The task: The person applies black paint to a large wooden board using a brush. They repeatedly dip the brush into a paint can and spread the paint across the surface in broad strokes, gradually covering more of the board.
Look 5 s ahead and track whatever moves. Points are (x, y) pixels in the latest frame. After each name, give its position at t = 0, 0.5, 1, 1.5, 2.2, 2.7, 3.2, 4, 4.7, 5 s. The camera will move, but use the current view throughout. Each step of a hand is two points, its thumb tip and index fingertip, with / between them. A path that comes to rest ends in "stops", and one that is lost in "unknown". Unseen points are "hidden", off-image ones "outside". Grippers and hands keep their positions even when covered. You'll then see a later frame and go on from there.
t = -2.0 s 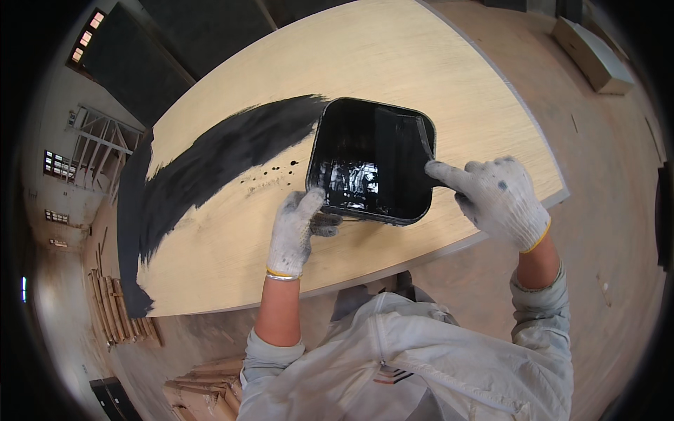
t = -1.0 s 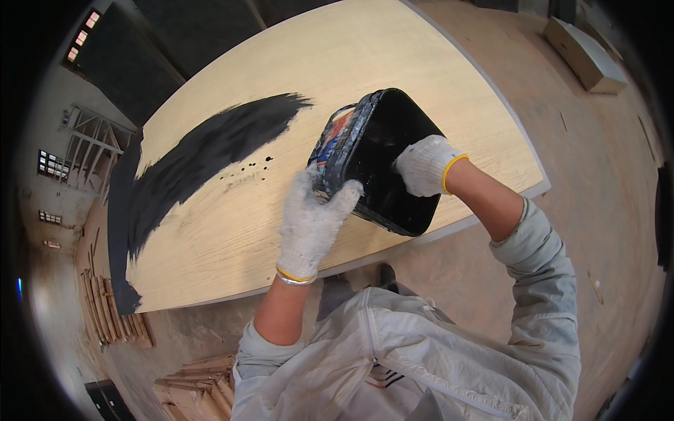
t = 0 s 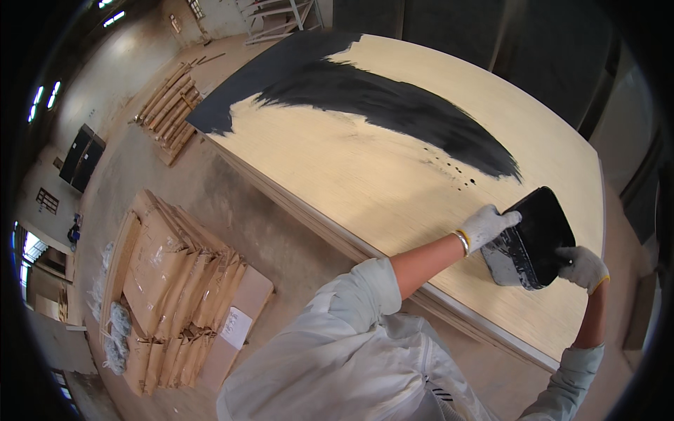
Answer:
wide flat paint brush: (553, 255) (536, 188) (432, 181) (279, 121) (258, 133) (401, 178) (401, 169) (474, 180) (441, 190) (379, 153)
left hand: (518, 216)/(502, 228) (348, 216)/(351, 215) (237, 223)/(239, 222) (230, 200)/(233, 202) (220, 198)/(221, 202) (227, 188)/(229, 188) (235, 167)/(236, 160) (250, 160)/(249, 155) stops
right hand: (564, 274)/(559, 254) (551, 237)/(558, 211) (429, 200)/(445, 192) (275, 132)/(288, 126) (247, 149)/(261, 142) (391, 190)/(407, 189) (404, 188)/(414, 184) (475, 203)/(484, 193) (435, 211)/(449, 201) (390, 174)/(397, 165)

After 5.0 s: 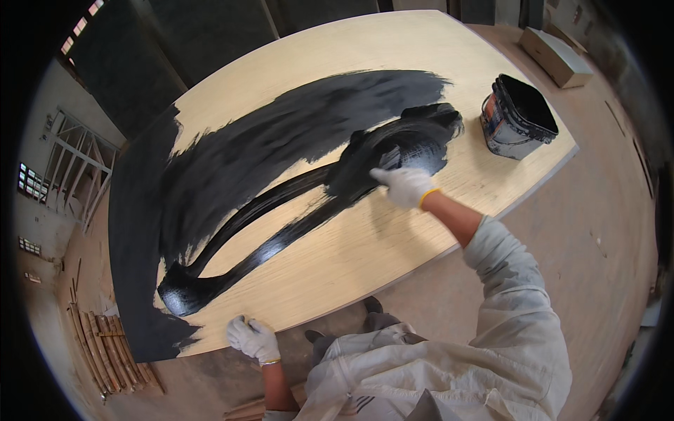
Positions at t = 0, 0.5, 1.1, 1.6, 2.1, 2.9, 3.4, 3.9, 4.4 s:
wide flat paint brush: (356, 174) (289, 235) (314, 174) (336, 194) (271, 249) (243, 265) (242, 225) (222, 237) (180, 261)
left hand: (252, 319)/(242, 316) (256, 318)/(248, 313) (239, 324)/(234, 323) (241, 324)/(235, 321) (240, 326)/(235, 324) (246, 325)/(239, 323) (252, 324)/(244, 324) (250, 346)/(242, 335) (239, 356)/(217, 341)
right hand: (394, 178)/(381, 166) (323, 245)/(314, 230) (332, 192)/(328, 177) (354, 220)/(349, 196) (306, 264)/(295, 238) (267, 273)/(261, 255) (258, 246)/(258, 220) (237, 255)/(235, 231) (197, 272)/(191, 256)

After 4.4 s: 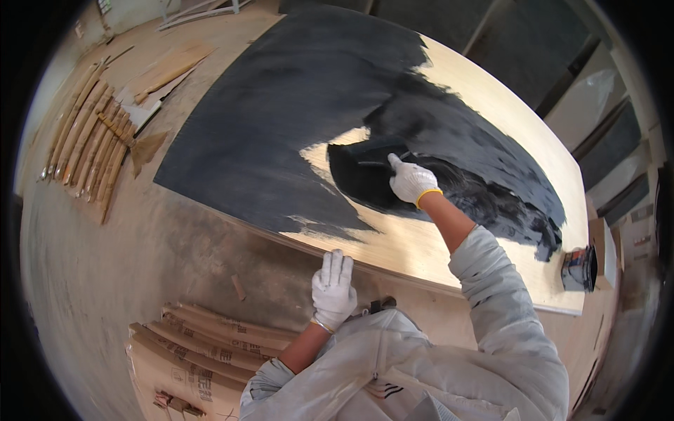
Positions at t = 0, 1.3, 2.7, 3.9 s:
wide flat paint brush: (379, 154) (348, 154) (367, 187) (415, 222)
right hand: (400, 182)/(395, 162) (384, 166)/(371, 150) (406, 164)/(381, 177) (457, 206)/(431, 207)

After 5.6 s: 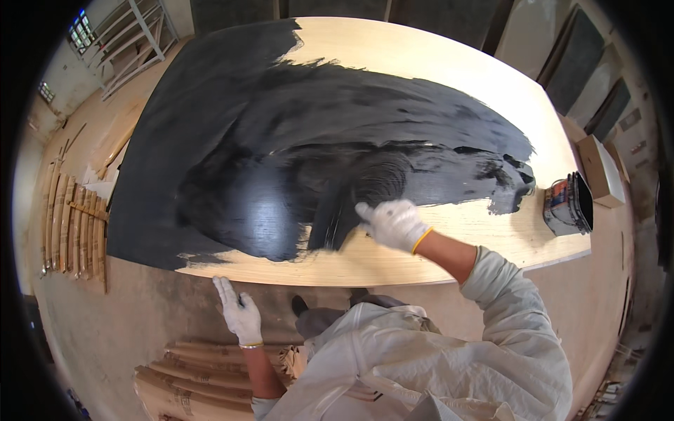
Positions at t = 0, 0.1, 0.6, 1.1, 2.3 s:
wide flat paint brush: (334, 215) (362, 210) (267, 199) (253, 239) (198, 258)
left hand: (244, 293)/(223, 275) (242, 295)/(221, 278) (305, 323)/(287, 308) (322, 368)/(312, 364) (362, 378)/(359, 374)
right hand: (376, 219)/(377, 205) (396, 217)/(392, 203) (294, 177)/(278, 175) (264, 207)/(248, 222) (193, 226)/(191, 236)

